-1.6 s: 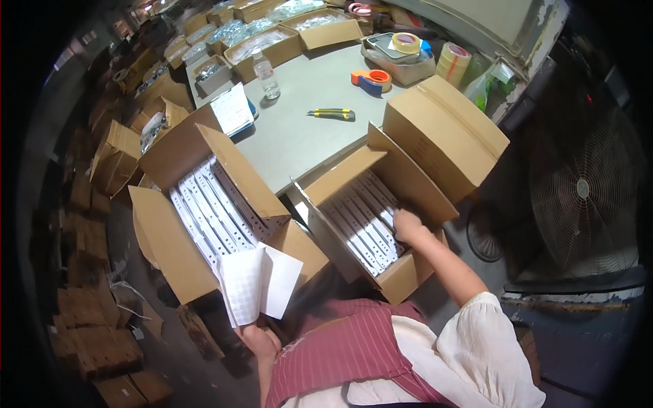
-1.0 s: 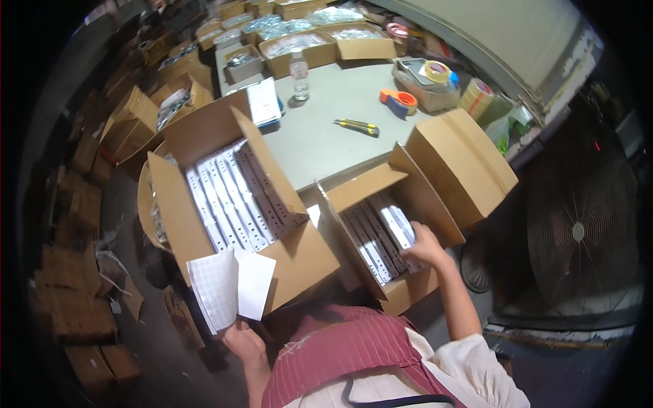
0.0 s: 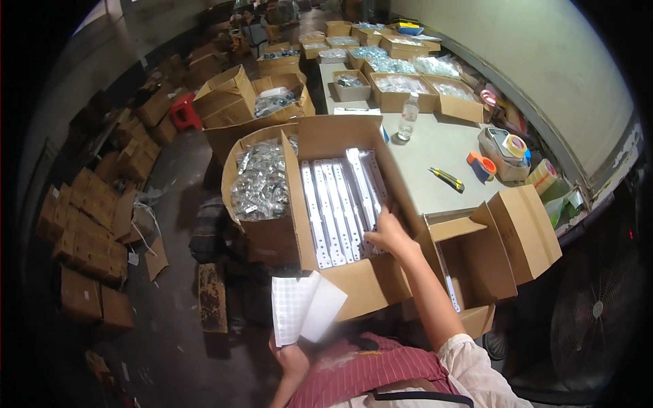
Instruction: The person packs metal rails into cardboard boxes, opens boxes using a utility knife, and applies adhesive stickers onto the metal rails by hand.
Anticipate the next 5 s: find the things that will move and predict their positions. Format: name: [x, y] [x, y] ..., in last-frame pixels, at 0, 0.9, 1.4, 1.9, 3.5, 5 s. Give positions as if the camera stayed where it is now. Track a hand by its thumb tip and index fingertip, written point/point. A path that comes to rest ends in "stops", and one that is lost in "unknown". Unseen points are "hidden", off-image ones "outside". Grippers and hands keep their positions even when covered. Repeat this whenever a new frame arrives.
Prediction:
white sticker sheets: [304, 308] [302, 301] [298, 302] [305, 301] [297, 292] [278, 299]
bundle of white metal rails: [365, 199] [376, 193] [374, 194] [386, 203] stops
bundle of white metal rails: hidden hidden hidden hidden [363, 230] [357, 202]
left hand: [284, 332]/[285, 320] [283, 320]/[289, 310] [285, 324]/[278, 312] [278, 324]/[272, 311] [284, 316]/[271, 299] [268, 326]/[261, 306]
right hand: [367, 235]/[380, 207] [391, 221]/[387, 200] [369, 228]/[377, 204] [437, 286]/[427, 277] [372, 265]/[376, 236] [346, 224]/[366, 203]

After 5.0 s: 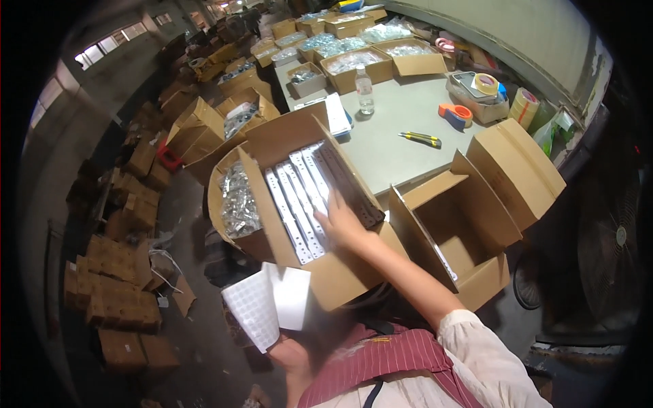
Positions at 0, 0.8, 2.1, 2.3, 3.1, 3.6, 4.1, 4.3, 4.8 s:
white sticker sheets: [267, 303] [234, 292] [224, 284] [225, 281] [239, 306] [241, 294] [231, 333] [222, 327] [227, 313]
bundle of white metal rails: hidden [430, 247] [434, 234] [433, 235] [454, 249] [295, 215] [285, 215] [289, 213] [284, 207]
left hand: [264, 329]/[254, 313] [242, 316]/[242, 304] [239, 307]/[241, 292] [241, 305]/[242, 290] [246, 329]/[243, 317] [241, 324]/[235, 309] [233, 357]/[229, 345] [228, 348]/[224, 336] [239, 334]/[233, 324]
right hand: [316, 216]/[333, 190] [424, 263]/[436, 252] [442, 269]/[450, 243] [440, 269]/[448, 242] [482, 286]/[473, 273] [336, 260]/[343, 233] [288, 245]/[320, 217] [291, 233]/[316, 210] [292, 270]/[285, 223]

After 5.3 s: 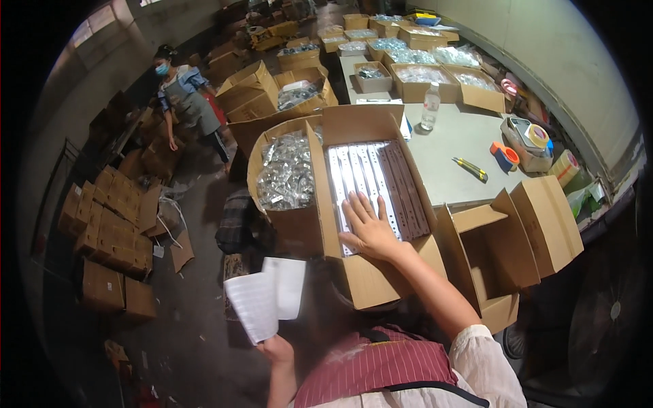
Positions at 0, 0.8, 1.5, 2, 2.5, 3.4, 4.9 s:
white sticker sheets: [265, 296] [382, 300] [392, 254] [396, 273] [417, 279] [456, 250] [505, 242]
large open cardboard box: [374, 199] [374, 199] [374, 199] [374, 199] [374, 199] [369, 186] [366, 195]
left hand: [260, 323]/[250, 309] [350, 290]/[350, 281] [361, 288]/[360, 259] [397, 290]/[379, 260] [348, 277]/[360, 256] [338, 232]/[316, 206] [365, 219]/[345, 167]
right hand: [344, 233]/[349, 204] [439, 314]/[412, 298] [431, 264]/[425, 262] [422, 285]/[421, 261] [444, 272]/[436, 267] [477, 244]/[467, 243] [522, 252]/[507, 236]

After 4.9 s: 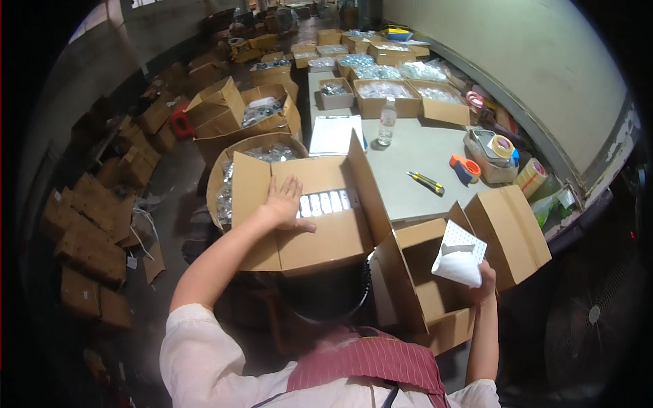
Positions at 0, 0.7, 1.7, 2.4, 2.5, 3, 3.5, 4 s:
white sticker sheets: [459, 255] [436, 286] stops
large open cardboard box: [316, 209] [317, 207] [274, 255] [231, 357] [237, 353] [281, 320] [281, 318] [295, 317]
left hand: [314, 232]/[298, 182] [268, 218]/[251, 172] [220, 285]/[220, 293] [216, 393]/[215, 402] [220, 383]/[220, 392] [263, 334]/[260, 339] [270, 323]/[260, 313] [285, 330]/[280, 315]
right hand: [478, 265]/[462, 249] [445, 254]/[454, 237] [342, 223]/[348, 218] [270, 346]/[270, 344] [275, 348]/[276, 344] [311, 334]/[313, 332] [305, 339]/[312, 321] [311, 342]/[312, 331]

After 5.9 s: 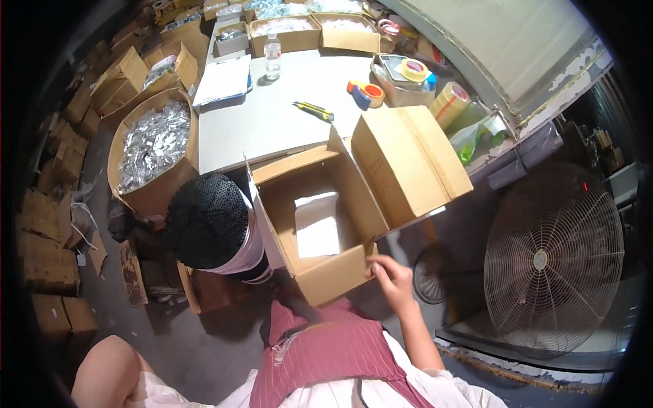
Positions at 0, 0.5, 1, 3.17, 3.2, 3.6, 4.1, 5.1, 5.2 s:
white sticker sheets: [317, 224] [306, 229] [286, 198] [313, 113] [319, 107] [367, 104] [260, 162] [285, 161] [289, 164]
small open cardboard box: [316, 216] [179, 185] stops
taped cardboard box: [410, 163] [410, 163] [410, 163] [413, 162] [407, 163] [394, 180] [320, 217] [307, 205] [307, 205]
yellow and black utility knife: [314, 110] [314, 110] [314, 110] [314, 110] [314, 110] [314, 110] [314, 110] [314, 118] [295, 122]
right hand: [375, 266]/[371, 261] [318, 225]/[330, 210] [317, 215]/[314, 207] [455, 186]/[461, 189] [451, 188]/[457, 190] [428, 235]/[413, 230] [360, 256]/[377, 240] [312, 125]/[315, 119] [300, 132]/[300, 129]

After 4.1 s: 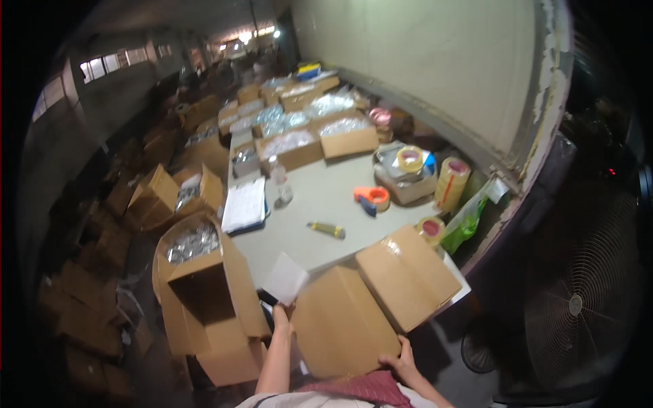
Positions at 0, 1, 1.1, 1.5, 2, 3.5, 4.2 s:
white sticker sheets: [285, 278] [308, 278] [311, 280] [343, 286] [335, 282] [341, 280] [322, 271]
taped cardboard box: [342, 324] [323, 317] stops
yellow and black utility knife: [326, 230] [332, 228] [315, 237] [312, 259] [301, 257] [318, 254] [363, 342]
left hand: [285, 301]/[290, 294] [316, 296]/[305, 295] [315, 303]/[305, 296] [332, 310]/[330, 300] [329, 308]/[329, 304] [331, 305]/[330, 299] [321, 299]/[322, 291]
right hand: [379, 356]/[399, 337] [330, 235]/[333, 227] [319, 245]/[319, 242] [318, 262]/[312, 260] [310, 257]/[305, 257] [322, 255]/[328, 238] [373, 353]/[369, 337]

